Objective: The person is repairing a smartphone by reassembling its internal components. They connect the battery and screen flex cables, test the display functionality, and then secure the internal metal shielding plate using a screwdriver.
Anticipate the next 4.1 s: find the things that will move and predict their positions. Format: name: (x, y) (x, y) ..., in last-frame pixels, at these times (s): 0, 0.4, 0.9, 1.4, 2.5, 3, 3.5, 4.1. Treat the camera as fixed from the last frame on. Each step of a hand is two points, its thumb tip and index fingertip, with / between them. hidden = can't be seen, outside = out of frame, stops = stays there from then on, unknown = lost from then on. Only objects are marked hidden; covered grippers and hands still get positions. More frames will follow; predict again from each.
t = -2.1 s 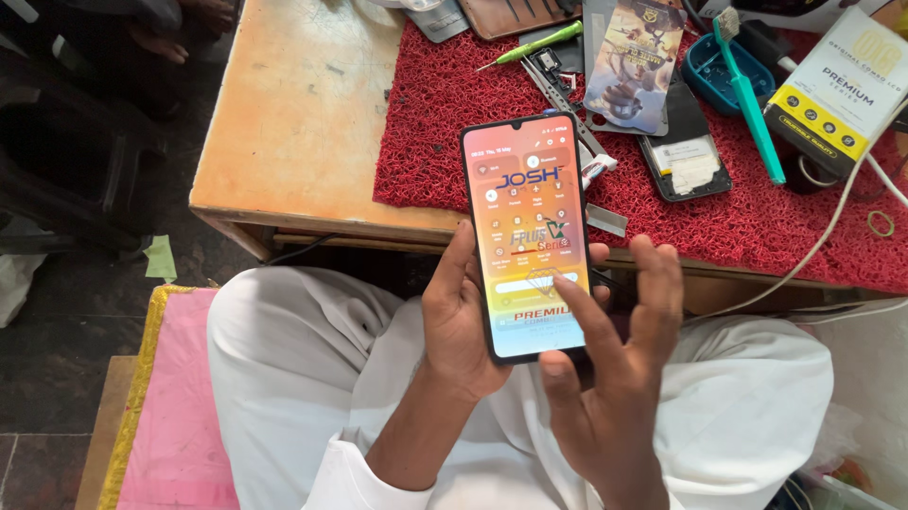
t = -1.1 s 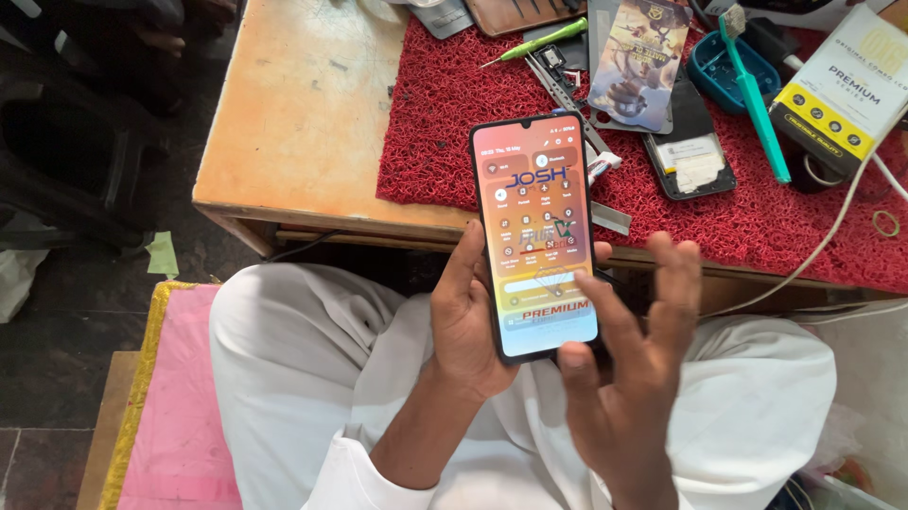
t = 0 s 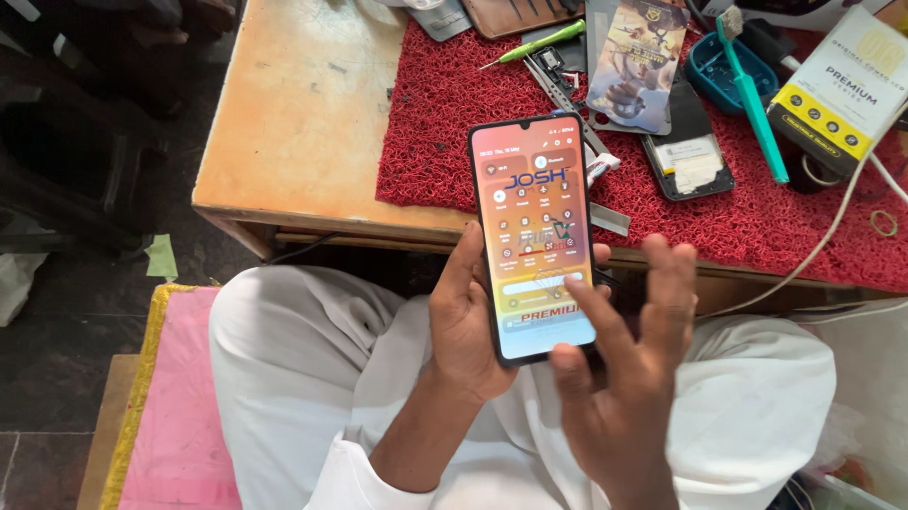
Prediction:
smartphone with open back: (533, 238) (526, 242) (531, 249) (528, 245) (531, 255) (532, 256) (543, 294) (520, 331)
left hand: (466, 231)/(549, 204) (460, 234)/(531, 214) (465, 232)/(550, 208) (466, 228)/(550, 214) (516, 258)/(541, 226) (523, 267)/(542, 228) (478, 264)/(515, 238) (453, 268)/(486, 264)
right hand: (553, 344)/(569, 282) (495, 380)/(505, 302) (579, 341)/(592, 287) (583, 346)/(611, 291) (608, 336)/(562, 302) (615, 337)/(568, 306) (596, 362)/(578, 328) (578, 388)/(560, 353)

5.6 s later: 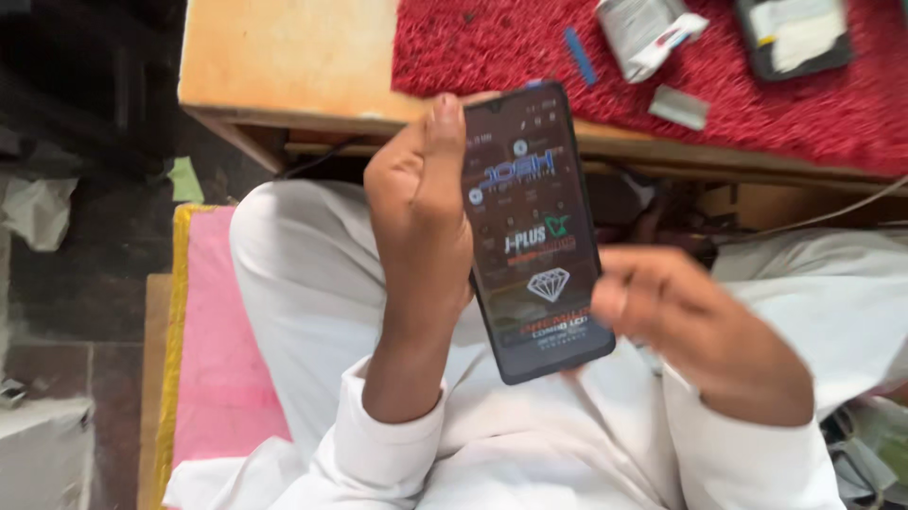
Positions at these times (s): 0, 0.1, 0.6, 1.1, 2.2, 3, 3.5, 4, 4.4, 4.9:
smartphone with open back: (533, 234) (523, 248) (534, 249) (547, 254) (573, 246) (600, 212) (618, 264) (624, 257) (626, 262) (638, 266)
left hand: (442, 107)/(507, 117) (443, 114)/(499, 131) (452, 112)/(498, 162) (446, 122)/(514, 121) (480, 124)/(513, 92) (576, 189)/(554, 101) (601, 216)/(599, 129) (614, 222)/(614, 135) (616, 223)/(616, 140) (623, 227)/(628, 147)
right hand: (594, 287)/(539, 278) (581, 346)/(529, 330) (571, 366)/(535, 305) (595, 368)/(554, 307) (639, 361)/(582, 287) (680, 299)/(698, 217) (728, 240)/(680, 156) (722, 245)/(678, 160) (722, 256)/(682, 161) (742, 269)/(676, 152)

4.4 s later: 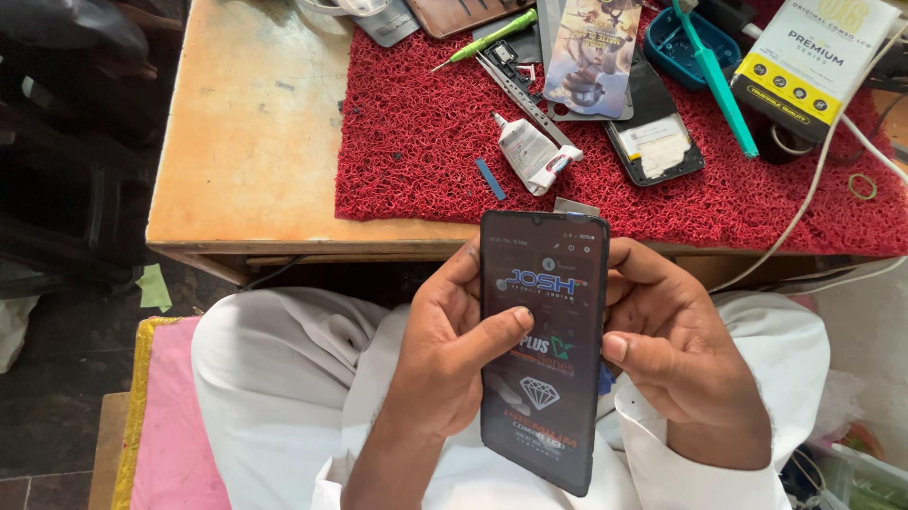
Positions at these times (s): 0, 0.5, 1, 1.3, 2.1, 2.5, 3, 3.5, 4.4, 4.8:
smartphone with open back: (542, 348) (550, 352) (548, 361) (547, 361) (556, 359) (548, 350) (548, 358) (544, 354) (512, 301) (523, 308)
left hand: (528, 317)/(525, 247) (533, 321)/(536, 252) (533, 322)/(538, 254) (533, 323)/(538, 255) (543, 327)/(546, 255) (539, 319)/(542, 254) (539, 322)/(546, 258) (529, 284)/(550, 260) (469, 253)/(498, 235) (498, 262)/(516, 234)
right hand: (614, 341)/(580, 260) (624, 354)/(574, 254) (623, 346)/(566, 246) (622, 350)/(563, 256) (625, 353)/(579, 259) (618, 339)/(580, 256) (619, 341)/(577, 260) (611, 328)/(569, 255) (535, 403)/(525, 293) (568, 319)/(510, 318)

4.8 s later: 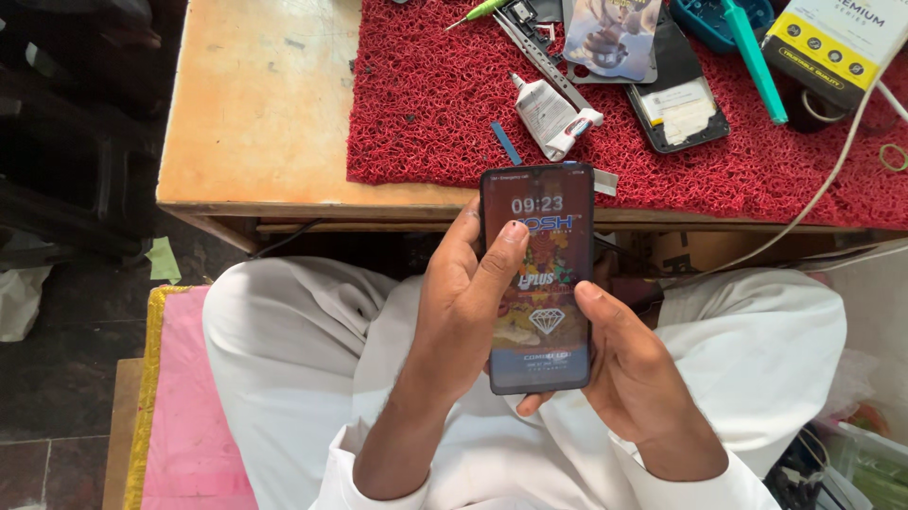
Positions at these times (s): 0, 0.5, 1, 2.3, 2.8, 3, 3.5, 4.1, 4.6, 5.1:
smartphone with open back: (539, 278) (545, 277) (533, 231) (368, 121) (356, 105) (359, 101) (386, 119) (427, 125) (409, 132) (409, 132)
white glue tube: (552, 118) (552, 118) (552, 118) (552, 118) (552, 118) (552, 118) (565, 105) outside (906, 129) (870, 122)
left hand: (516, 228)/(534, 200) (523, 230)/(540, 195) (551, 269)/(483, 160) (329, 130)/(346, 115) (314, 159)/(297, 95) (288, 134)/(288, 96) (305, 130)/(301, 100) (361, 140)/(322, 119) (294, 131)/(277, 123) (269, 142)/(248, 153)
right hand: (585, 290)/(524, 289) (574, 320)/(534, 289) (549, 351)/(570, 234) (442, 219)/(453, 83) (429, 198)/(442, 66) (449, 185)/(480, 55) (564, 149)/(574, 126) outside (786, 117)/(803, 94) (559, 56)/(553, 21)

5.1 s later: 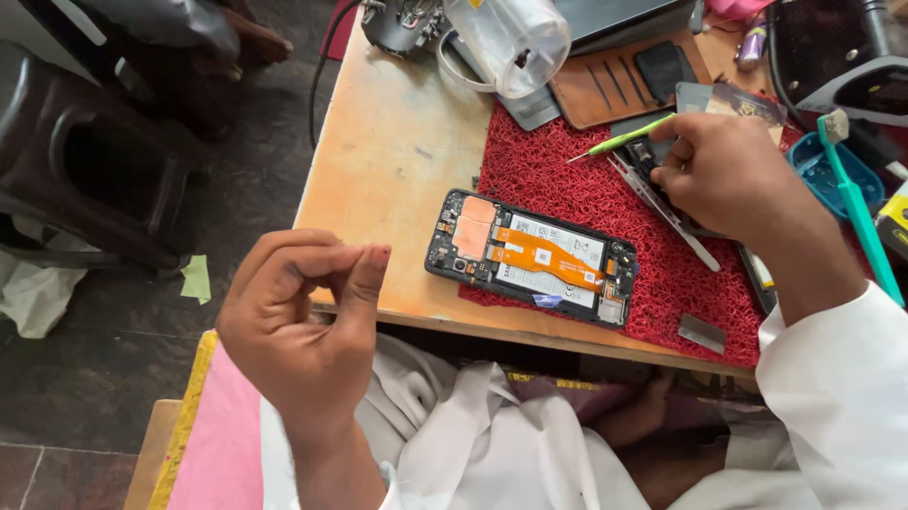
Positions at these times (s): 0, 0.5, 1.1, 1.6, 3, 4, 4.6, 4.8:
black plastic phone speaker cover: (645, 159) (642, 179) (758, 259) (685, 293) (640, 289) (626, 275) stops
left hand: (382, 247)/(359, 258) (368, 249)/(375, 254) (449, 275)/(432, 276) (507, 305)/(483, 318) (597, 266)/(589, 218) (583, 282)/(607, 250) (585, 286)/(607, 261) (587, 289)/(607, 260)
right hand: (661, 176)/(660, 139) (654, 193)/(643, 154) (765, 278)/(790, 261) (720, 315)/(699, 289) (651, 290)/(635, 264) (654, 305)/(631, 275) (648, 306)/(634, 277) (645, 301)/(629, 272)

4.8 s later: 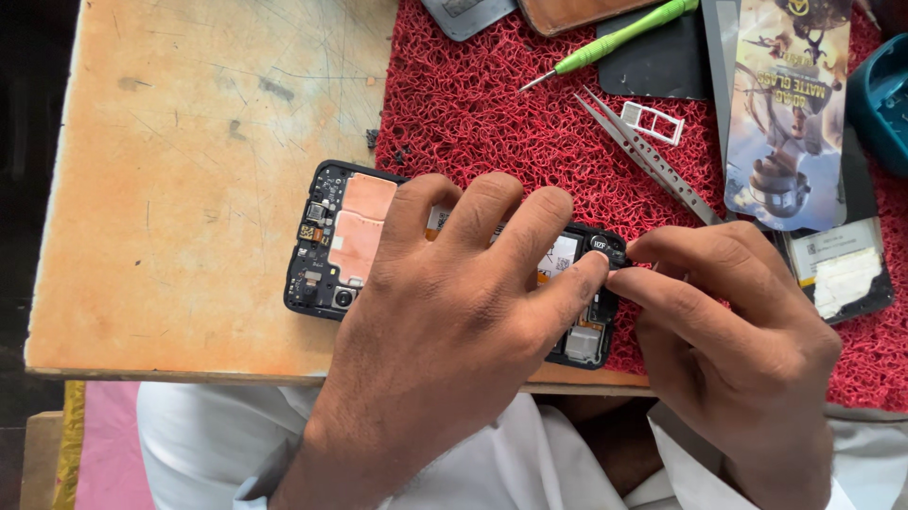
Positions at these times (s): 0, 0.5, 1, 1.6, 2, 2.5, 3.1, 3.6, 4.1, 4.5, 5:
smartphone with open back: (454, 264) (456, 258) (453, 261) (453, 262) (454, 265) (466, 271) (447, 260) (449, 276) (458, 270) (459, 270) (450, 286)
black plastic phone speaker cover: (619, 261) (621, 257) (621, 260) (619, 260) (612, 261) (643, 287) (692, 274) (718, 243) (609, 307) (618, 309) (660, 371)
left hand: (559, 298)/(591, 250) (563, 290)/(590, 249) (561, 299)/(588, 253) (563, 296)/(586, 256) (565, 295)/(591, 257) (572, 308)/(602, 267) (570, 310)/(563, 278) (547, 319)/(571, 275) (564, 386)/(568, 321) (557, 380)/(563, 340) (618, 409)/(609, 326)
right hand: (643, 294)/(624, 261) (631, 296)/(620, 259) (656, 305)/(633, 267) (640, 304)/(627, 264) (625, 317)/(618, 273) (695, 292)/(678, 280) (721, 292)/(738, 244) (731, 276)/(747, 205) (656, 303)/(648, 269) (606, 381)/(641, 264) (679, 486)/(695, 321)

